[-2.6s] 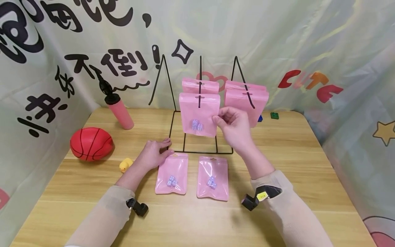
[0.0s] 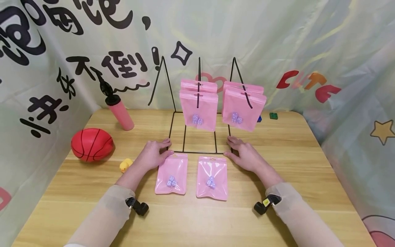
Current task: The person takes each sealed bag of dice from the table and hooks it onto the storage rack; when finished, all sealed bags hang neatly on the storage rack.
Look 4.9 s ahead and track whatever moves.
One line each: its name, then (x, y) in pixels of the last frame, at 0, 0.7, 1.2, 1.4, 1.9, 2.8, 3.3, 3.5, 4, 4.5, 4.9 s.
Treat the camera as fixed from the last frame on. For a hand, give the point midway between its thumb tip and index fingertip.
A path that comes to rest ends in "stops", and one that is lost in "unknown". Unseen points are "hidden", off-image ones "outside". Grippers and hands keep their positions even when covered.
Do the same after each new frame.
pink sealed bag of dice: (172, 174) (172, 174) (172, 174) (172, 175) (172, 172) (157, 137) (150, 124) (151, 123) (154, 117) (158, 102) (161, 95)
left hand: (175, 147) (171, 147) (158, 165) (161, 168) (164, 167) (144, 137) (138, 123) (139, 122) (144, 113) (149, 97) (152, 91)

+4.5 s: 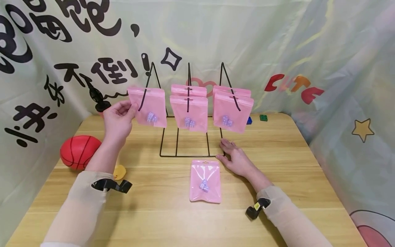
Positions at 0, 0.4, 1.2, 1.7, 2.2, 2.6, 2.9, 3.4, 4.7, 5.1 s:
pink sealed bag of dice: (149, 107) (152, 99) (152, 94) stops
pink sealed bag of dice: (205, 181) (205, 181) (205, 181) (205, 181) (205, 181) (205, 181) (206, 181) (204, 178) (163, 151) (140, 138)
left hand: (139, 102) (143, 96) (134, 110) (169, 151) (188, 173) (196, 179) (197, 180) (196, 177) (150, 153) (128, 142)

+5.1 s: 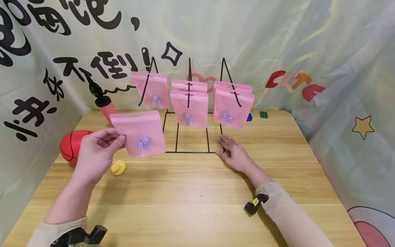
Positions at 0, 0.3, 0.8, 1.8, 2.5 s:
pink sealed bag of dice: (140, 134) (141, 128) (143, 123) (151, 109) (149, 106)
left hand: (128, 138) (128, 130) (132, 124) (140, 110) (139, 106)

